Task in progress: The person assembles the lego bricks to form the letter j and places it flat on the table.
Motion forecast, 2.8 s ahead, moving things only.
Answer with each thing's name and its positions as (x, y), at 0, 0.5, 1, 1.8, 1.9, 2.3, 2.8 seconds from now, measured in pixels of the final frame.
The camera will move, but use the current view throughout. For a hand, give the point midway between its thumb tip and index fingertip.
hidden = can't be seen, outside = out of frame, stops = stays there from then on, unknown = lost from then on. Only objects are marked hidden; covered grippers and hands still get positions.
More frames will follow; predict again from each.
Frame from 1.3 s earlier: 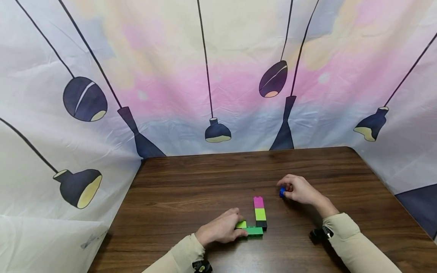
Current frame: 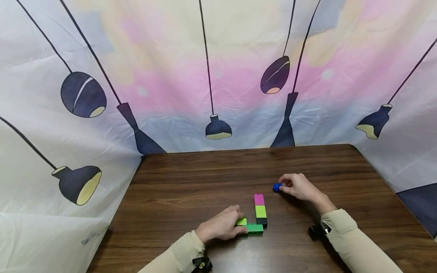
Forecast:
small blue lego brick: (277, 187) (271, 187) (264, 187) (258, 189) (258, 189) (256, 189) hidden
right hand: (275, 187) (269, 186) (261, 186) (256, 188) stops

